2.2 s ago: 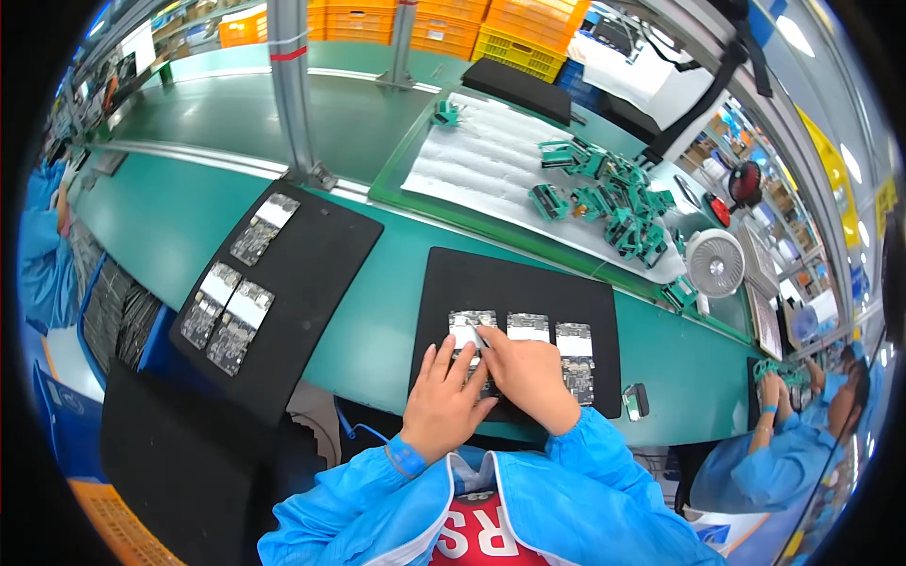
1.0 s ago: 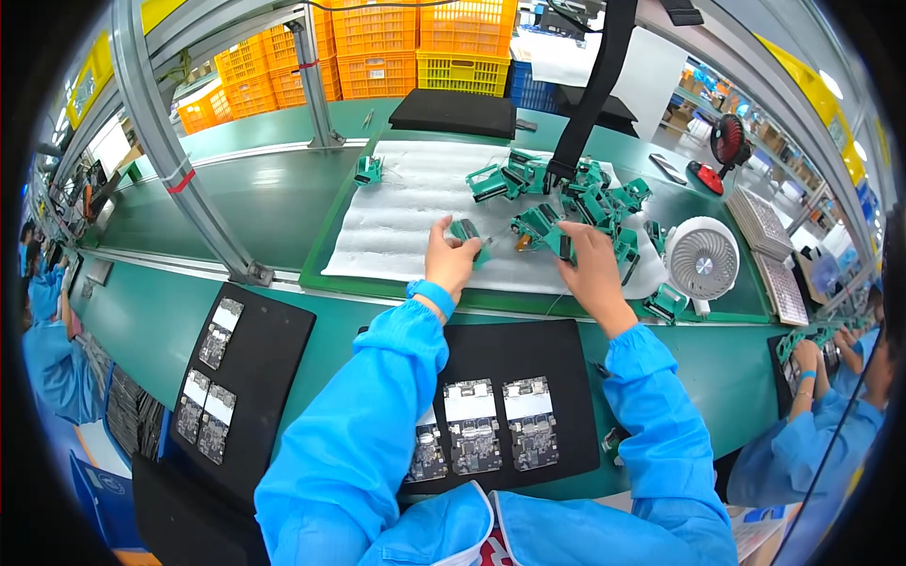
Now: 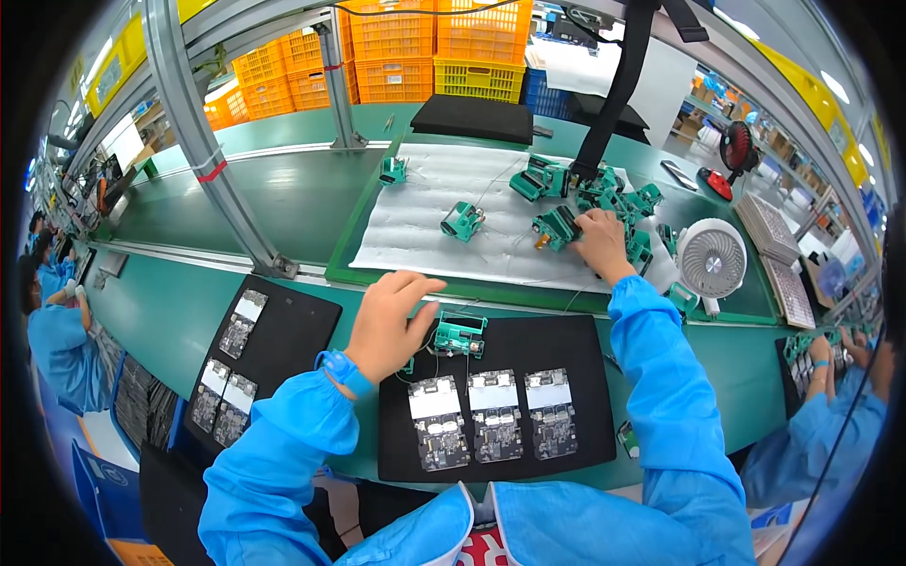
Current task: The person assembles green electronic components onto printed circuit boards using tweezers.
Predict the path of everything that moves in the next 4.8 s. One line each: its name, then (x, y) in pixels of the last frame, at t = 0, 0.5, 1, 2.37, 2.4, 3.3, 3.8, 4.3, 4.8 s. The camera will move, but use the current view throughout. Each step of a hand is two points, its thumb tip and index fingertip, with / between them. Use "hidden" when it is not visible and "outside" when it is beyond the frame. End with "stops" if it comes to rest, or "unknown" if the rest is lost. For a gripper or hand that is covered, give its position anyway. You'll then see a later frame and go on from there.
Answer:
green plastic housing: (460, 335) (460, 335) (460, 335) (460, 335) (460, 335) (460, 335) (459, 335) (458, 334) (486, 333)
green plastic housing: (569, 222) (559, 275) (543, 342) (542, 341) (542, 341) (553, 346) (543, 335) stops
small black and green tool: (627, 439) (631, 438) (634, 437) (557, 435) (557, 436) (559, 396) (560, 374) (557, 374) (514, 401)
left hand: (432, 308)/(439, 288) (563, 387)/(567, 376) (540, 357)/(529, 312) (536, 369)/(537, 317) (536, 369)/(537, 317) (530, 370)/(555, 325) (507, 335)/(513, 290) (454, 349)/(452, 301) (486, 358)/(476, 307)
right hand: (575, 246)/(579, 227) (535, 322)/(543, 319) (622, 444)/(639, 423) (542, 444)/(548, 435) (542, 445)/(548, 435) (555, 387)/(555, 379) (561, 383)/(559, 373) (556, 378)/(557, 368) (515, 409)/(518, 395)

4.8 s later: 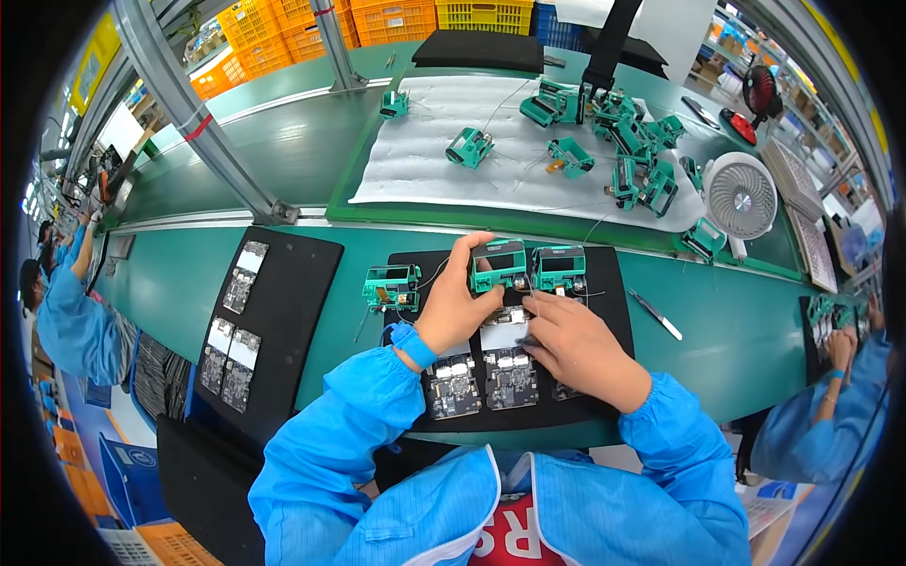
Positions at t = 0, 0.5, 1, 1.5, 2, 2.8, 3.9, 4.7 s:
circuit board with white label: (452, 375) (452, 375) (452, 375) (452, 375) (452, 375) (431, 366) (441, 367) (447, 375)
green plastic housing: (391, 286) (391, 286) (391, 286) (391, 286) (391, 286) (399, 285) (437, 283) (449, 287)
green plastic housing: (498, 265) (505, 273) (511, 278) (514, 278) (511, 274) (491, 278) stops
small black and green tool: (529, 341) hidden hidden hidden hidden (464, 396) (463, 394) (580, 369)
left hand: (499, 293)/(488, 238) (504, 306)/(497, 248) (505, 307)/(504, 251) (490, 307)/(508, 255) (491, 305)/(506, 244) (408, 305)/(396, 259) (447, 317)/(434, 256) (438, 313)/(444, 257)
right hand: (532, 351)/(534, 334) (527, 380)/(531, 364) (529, 377)/(529, 363) (520, 322)/(516, 311) (523, 318)/(522, 312) (470, 409)/(463, 395) (473, 403)/(469, 388) (465, 330)/(460, 323)

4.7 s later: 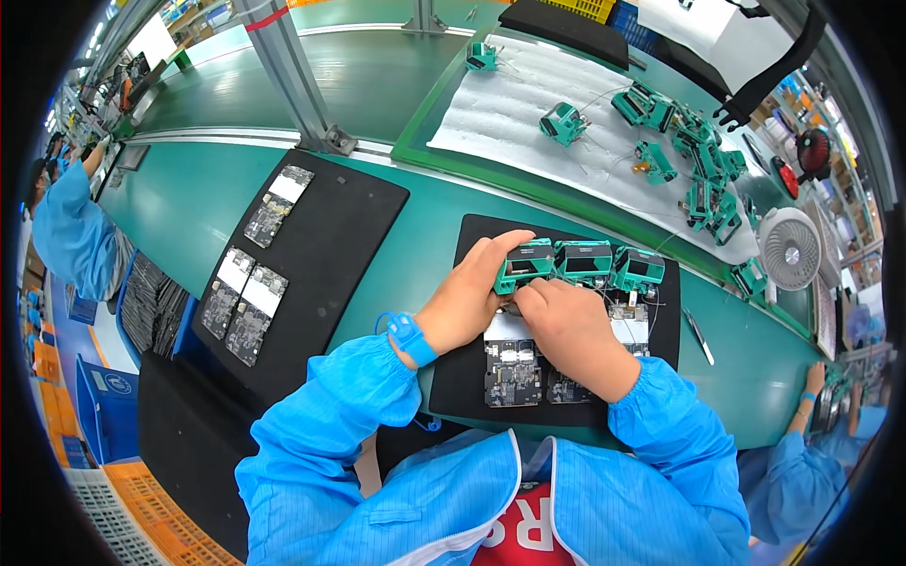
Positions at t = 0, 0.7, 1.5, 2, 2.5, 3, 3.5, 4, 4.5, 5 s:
black foam mat: (552, 325) (552, 325) (568, 343) (703, 372) (815, 398) stops
black foam mat: (300, 266) (300, 266) (300, 266) (300, 266) (300, 266) (382, 269) (504, 313) (577, 326) (564, 315) (564, 315)
circuit board with white label: (512, 355) (512, 355) (512, 355) (686, 389) (742, 378) hidden hidden hidden hidden hidden
circuit board with white label: (569, 368) (569, 368) (569, 368) (723, 385) (758, 382) hidden hidden hidden hidden hidden
circuit board with white label: (628, 340) (628, 340) (628, 340) (749, 380) (772, 386) hidden hidden hidden hidden hidden
circuit board with white label: (279, 205) (279, 205) (279, 205) (279, 205) (279, 205) (279, 205) (548, 252) (635, 285) (627, 360) (640, 369)
circuit board with white label: (226, 293) (226, 293) (226, 293) (226, 293) (226, 293) (226, 293) (442, 286) (553, 262) (498, 279) (555, 353)
circuit board with white label: (256, 314) (256, 314) (256, 314) (256, 314) (256, 314) (256, 314) (466, 340) (545, 320) (533, 333) (608, 367)
green plastic housing: (525, 265) (505, 252) (459, 260) (676, 302) (751, 332) hidden hidden hidden hidden hidden
green plastic housing: (583, 262) (583, 262) (583, 262) (724, 314) (766, 339) hidden hidden hidden hidden hidden
green plastic housing: (638, 270) (638, 270) (638, 270) (751, 319) (780, 347) hidden hidden hidden hidden hidden
small black and green tool: (635, 376) (701, 365) (699, 390) stops
left hand: (501, 289)/(529, 232) (504, 284)/(479, 212) (409, 284)/(389, 226) (663, 394)/(671, 326) (546, 383)/(549, 347) (396, 394)/(341, 394) (429, 416)/(379, 388) (504, 307)/(529, 259) (508, 316)/(504, 278) (582, 410)/(603, 370)
right hand: (529, 314)/(528, 306) (681, 367)/(694, 339) (593, 410)/(601, 374) (731, 430)/(731, 409) (771, 410)/(783, 416) (503, 219)/(495, 188) (616, 333)/(625, 306) (632, 356)/(652, 337) (588, 410)/(601, 384) (691, 338)/(700, 329)

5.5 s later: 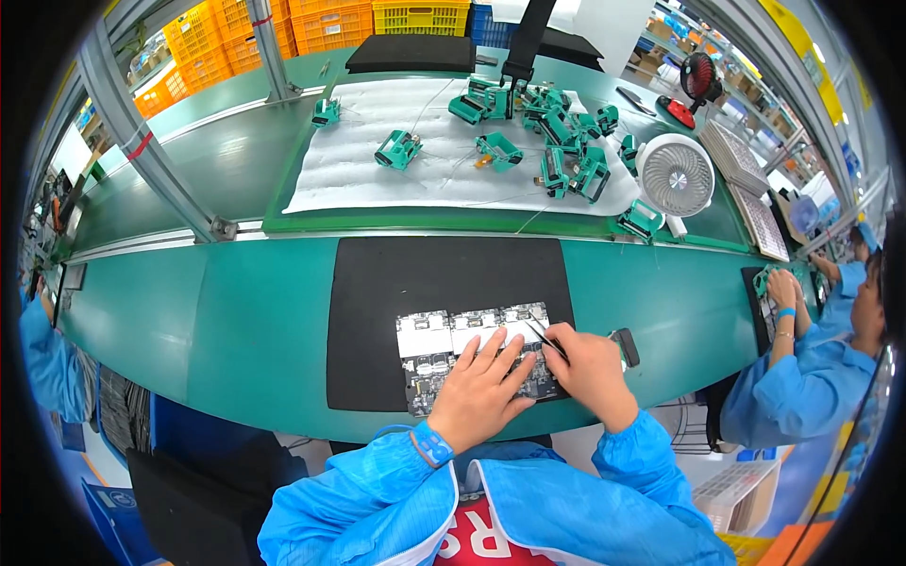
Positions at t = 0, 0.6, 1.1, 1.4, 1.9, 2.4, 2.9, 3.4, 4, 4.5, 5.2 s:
green plastic housing: (398, 149) (398, 149) (398, 149) (398, 149) (398, 149) (398, 149) (398, 149) (374, 177) (372, 274) stops
green plastic housing: (498, 151) (498, 151) (498, 151) (498, 151) (498, 151) (498, 151) (498, 151) (510, 183) (431, 266) stops
green plastic housing: (553, 171) (553, 171) (553, 171) (553, 171) (553, 171) (553, 171) (553, 171) (554, 166) (554, 159) (553, 265) (512, 264)
metal tweezers: (544, 337) (534, 327) (486, 341) (478, 330) (430, 345) (441, 335) hidden hidden hidden (613, 294) (613, 294)
left hand: (529, 401)/(534, 357) (532, 400)/(535, 356) (492, 413)/(490, 365) (494, 411)/(492, 361) (458, 411)/(446, 369) (453, 412)/(441, 367) (400, 182)/(383, 143) (359, 186)/(353, 161) (345, 270)/(351, 226) (530, 276)/(521, 196) (521, 286)/(508, 236)
right hand: (547, 347)/(552, 338) (546, 347)/(542, 329) (495, 355)/(495, 340) (497, 355)/(492, 336) (443, 357)/(444, 343) (467, 348)/(455, 316) (565, 230)/(560, 210) (503, 156)/(497, 158) (536, 168)/(548, 144) (577, 262)/(559, 205) (628, 364)/(633, 346)

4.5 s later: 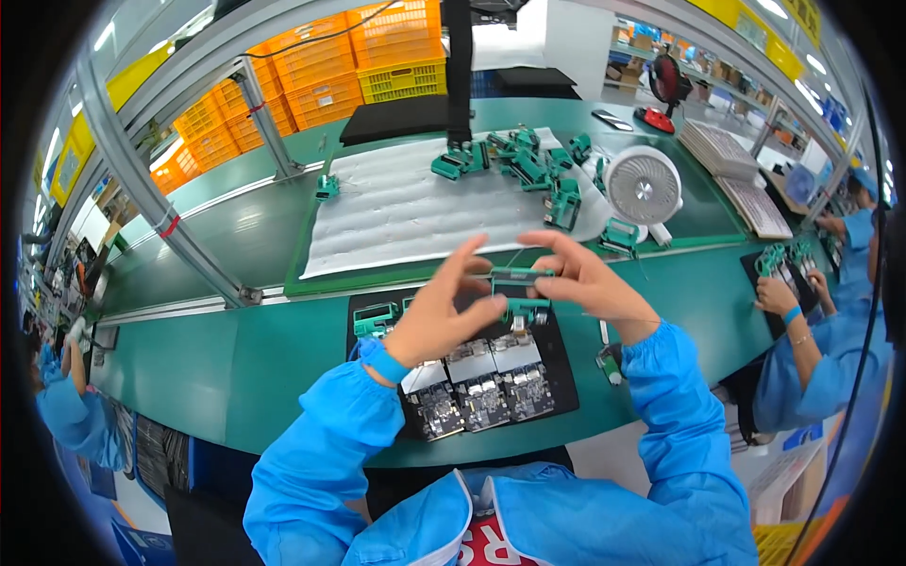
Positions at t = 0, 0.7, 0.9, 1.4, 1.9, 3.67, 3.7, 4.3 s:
circuit board with white label: (522, 375) (522, 375) (522, 375) (522, 375) (521, 369) (506, 367) stops
green plastic housing: (420, 306) (420, 306) (420, 306) (420, 306) (420, 306) (457, 308) (457, 306) (454, 323)
green plastic housing: (520, 293) (497, 298) (512, 297) (500, 307) (506, 310) (492, 301) stops
small black and green tool: (612, 364) (634, 356) (555, 346) (546, 372) (531, 389) (456, 401) (454, 392) (486, 417)
left hand: (497, 306)/(482, 238) (505, 316)/(489, 275) (522, 324)/(501, 272) (505, 336)/(492, 287) (506, 337)/(500, 288) (464, 333)/(448, 290) (463, 331)/(446, 289) (460, 348)/(443, 302)
right hand: (539, 286)/(518, 240) (624, 373)/(629, 355) (557, 356)/(547, 346) (539, 383)/(537, 365) (527, 402)/(523, 384) (469, 408)/(456, 393) (474, 398)/(463, 383) (499, 429)/(484, 411)

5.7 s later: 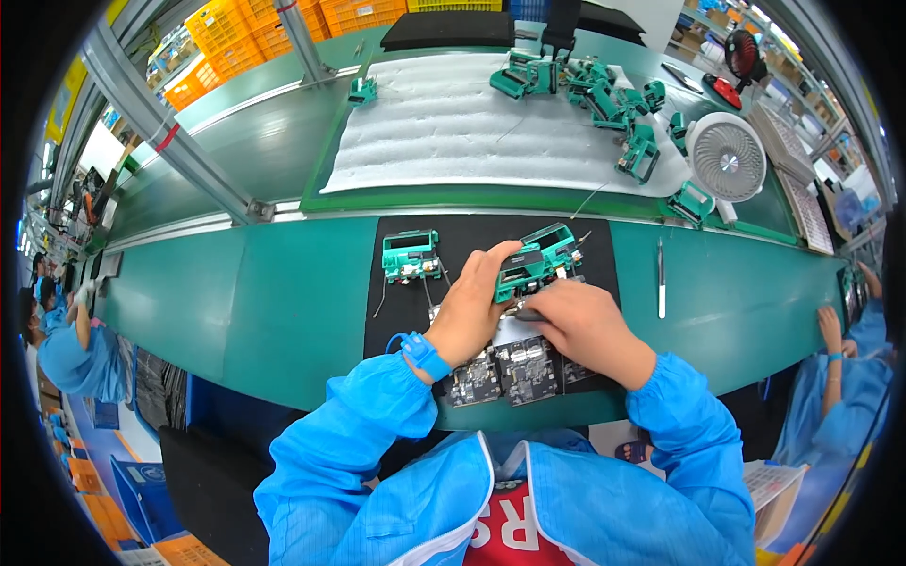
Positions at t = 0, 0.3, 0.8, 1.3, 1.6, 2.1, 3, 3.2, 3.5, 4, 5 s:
circuit board with white label: (471, 368) (471, 368) (471, 368) (443, 372) (445, 373) (448, 372) stops
green plastic housing: (411, 256) (411, 256) (411, 256) (417, 257) (430, 275) (432, 286) (442, 289) (445, 287) (443, 287) (441, 291) (400, 282)
green plastic housing: (520, 273) (515, 277) (498, 266) stops
small black and green tool: (525, 313) (524, 318) (522, 328) (477, 406) (467, 355) (480, 374) (479, 371) (478, 364) (459, 329) (538, 337) (657, 344)
left hand: (506, 302)/(515, 246) (494, 304)/(512, 249) (426, 261)/(410, 214) (425, 277)/(408, 234) (444, 307)/(418, 251) (444, 320)/(419, 263) (446, 320)/(429, 265) (445, 319)/(432, 265) (440, 319)/(432, 263) (432, 319)/(430, 268) (359, 297)/(337, 259)
right hand: (536, 327)/(527, 311) (528, 320)/(522, 312) (527, 340)/(519, 328) (480, 413)/(469, 393) (465, 369)/(471, 352) (475, 385)/(478, 368) (475, 383)/(478, 366) (476, 373)/(475, 356) (473, 335)/(462, 322) (469, 336)/(458, 327) (586, 362)/(616, 331)

